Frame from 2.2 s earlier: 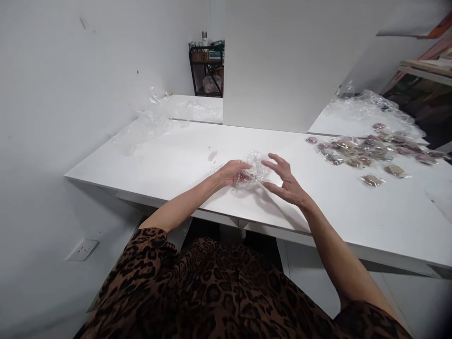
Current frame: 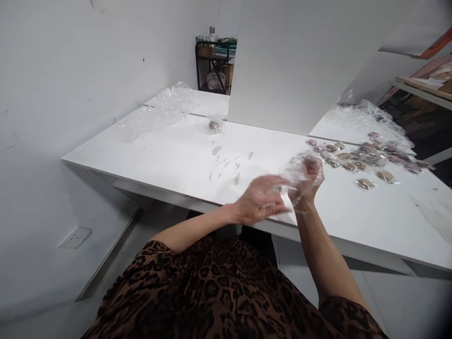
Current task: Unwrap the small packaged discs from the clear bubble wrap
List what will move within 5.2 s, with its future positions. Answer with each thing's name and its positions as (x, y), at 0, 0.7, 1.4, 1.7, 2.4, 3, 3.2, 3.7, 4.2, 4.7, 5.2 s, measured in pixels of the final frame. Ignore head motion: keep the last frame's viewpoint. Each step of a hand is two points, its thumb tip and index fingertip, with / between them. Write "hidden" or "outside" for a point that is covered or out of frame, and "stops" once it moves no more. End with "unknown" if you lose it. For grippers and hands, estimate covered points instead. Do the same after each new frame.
clear plastic wrap: (268, 160) (268, 158) (276, 170) (274, 172) (246, 169) (259, 175) (268, 162) (269, 174) (260, 176) (253, 174) (276, 152)
tan packaged disc: hidden hidden hidden (272, 169) (248, 160) (269, 175) (281, 172) (286, 174) (273, 178) (266, 184) (264, 186)
grey-green packaged disc: hidden (264, 158) (286, 155) (279, 152) (239, 150) (268, 155) (284, 152) (286, 159) (272, 157) (265, 173) (266, 176)
left hand: (287, 206)/(279, 204) (266, 167)/(259, 164) (264, 180)/(268, 158) (261, 164)/(254, 156) (241, 151)/(244, 151) (262, 160)/(257, 161) (252, 156)/(249, 160) (267, 162)/(266, 165) (264, 151)/(261, 157) (238, 150)/(247, 153) (279, 111)/(293, 113)

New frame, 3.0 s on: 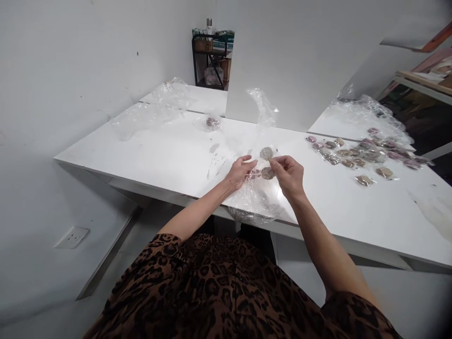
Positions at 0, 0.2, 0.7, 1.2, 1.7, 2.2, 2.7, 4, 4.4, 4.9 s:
clear plastic wrap: (257, 174) (266, 161) (268, 173) (258, 175) (252, 173) (275, 151) (275, 137) (226, 146) (240, 160) (219, 171)
tan packaged disc: (268, 173) (280, 170) (285, 173) (272, 177) (265, 183) (263, 184) (261, 186) hidden hidden hidden
grey-green packaged disc: (266, 153) (283, 150) (285, 157) (270, 155) (264, 171) (265, 174) (266, 177) hidden hidden hidden
left hand: (260, 159)/(256, 160) (251, 154)/(248, 159) (266, 160)/(265, 163) (262, 149)/(259, 155) (236, 148)/(245, 151) (278, 108)/(292, 109) (275, 86)/(288, 90) (215, 106)/(221, 114) (252, 140)/(248, 151) (229, 170)/(221, 170)
right hand: (268, 159)/(272, 164) (286, 156)/(289, 162) (286, 160)/(290, 166) (276, 165)/(277, 165) (284, 166)/(286, 165) (287, 167)/(292, 167) (260, 193)/(258, 185) unknown

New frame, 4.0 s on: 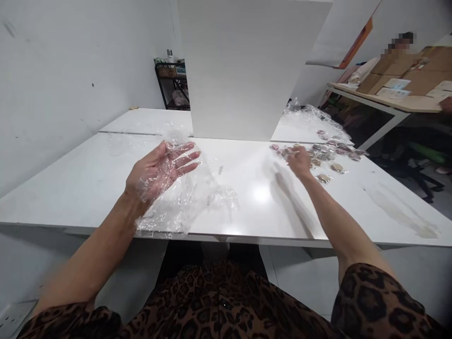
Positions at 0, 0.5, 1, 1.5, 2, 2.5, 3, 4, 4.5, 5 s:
clear plastic wrap: (177, 184) (189, 201) (182, 205) (120, 104) (120, 127) hidden hidden hidden hidden hidden
clear plastic wrap: (180, 145) (180, 145) (180, 145) (180, 145) (190, 154) (212, 186) (232, 165) (223, 168) (209, 133) (178, 131)
dark brown packaged disc: hidden hidden hidden hidden hidden (217, 185) (233, 191) (224, 184) (226, 194) (226, 194)
left hand: (167, 139)/(174, 147) (206, 171)/(206, 182) (194, 200)/(189, 200) (120, 106)/(118, 118) (187, 158)/(189, 156) (205, 180)/(202, 181) (222, 170)/(221, 165) (221, 142)/(231, 144) (187, 123)/(205, 118) (172, 128)/(172, 130)

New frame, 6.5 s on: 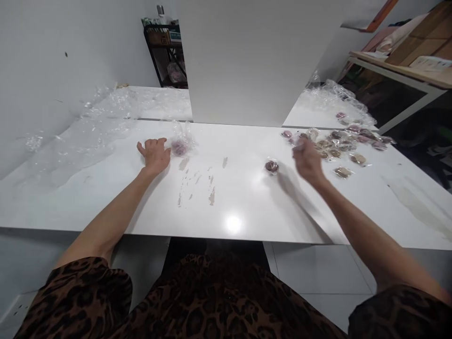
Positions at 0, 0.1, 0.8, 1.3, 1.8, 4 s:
clear plastic wrap: (179, 144) (179, 144) (192, 167) (185, 170) (201, 153) (233, 174)
dark brown packaged disc: (272, 167) (262, 172) (299, 159) stops
pink packaged disc: hidden hidden hidden (183, 183) (202, 178) (241, 190)
left hand: (169, 149)/(167, 142) (167, 148)/(169, 149) (173, 147)/(171, 148) (169, 163)/(162, 157) (188, 148)/(181, 152) (211, 178)/(193, 163)
right hand: (292, 147)/(289, 146) (269, 167)/(263, 163) (217, 168)/(223, 149) (200, 114)/(206, 125) unknown

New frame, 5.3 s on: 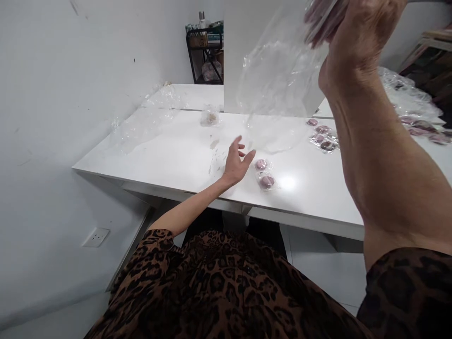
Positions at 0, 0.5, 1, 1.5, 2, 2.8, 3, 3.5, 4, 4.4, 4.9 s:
clear plastic wrap: (279, 85) (192, 98) (146, 115) hidden hidden hidden hidden hidden hidden hidden hidden
clear plastic wrap: (210, 117) (210, 117) (210, 117) (210, 117) (210, 117) (233, 129) (248, 146) (264, 151) (279, 138) (254, 135) (258, 151)
pink packaged disc: (262, 165) (262, 165) (258, 165) (283, 167) hidden hidden hidden hidden hidden hidden hidden
tan packaged disc: (210, 118) (210, 118) (210, 118) (210, 118) (210, 118) (235, 134) (243, 139) (265, 155) (266, 146) hidden hidden
purple packaged disc: hidden hidden hidden hidden hidden hidden hidden (275, 151) (286, 153) (246, 136) hidden
left hand: (252, 152)/(243, 135) (194, 89)/(198, 95) unknown
right hand: outside (259, 122)/(257, 116) (256, 166)/(252, 161) (278, 178)/(271, 173) (331, 141)/(327, 140) (283, 141)/(282, 139) (263, 133)/(265, 138) (286, 103)/(290, 117) (289, 81)/(289, 96) (258, 143)/(263, 143) (242, 163)/(242, 167)

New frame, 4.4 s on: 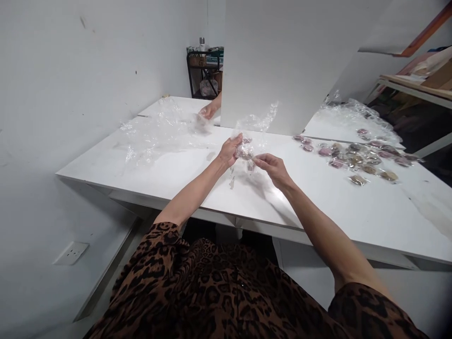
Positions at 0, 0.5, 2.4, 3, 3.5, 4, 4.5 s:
clear plastic wrap: (251, 151) (255, 166) hidden (140, 124) (148, 123) hidden hidden
clear plastic bundle of discs: hidden (206, 129) (206, 129) (206, 129) (206, 129) (231, 149) (241, 158)
tan packaged disc: hidden hidden (253, 172) (252, 170) (264, 173) (316, 155) (316, 155)
left hand: (244, 131)/(240, 135) (254, 163)/(251, 169) unknown
right hand: (255, 159)/(259, 158) (239, 176)/(239, 180) (248, 172)/(248, 163) (251, 177)/(247, 170) (265, 175)/(261, 173) (269, 150)/(270, 150) (255, 154)/(254, 156)

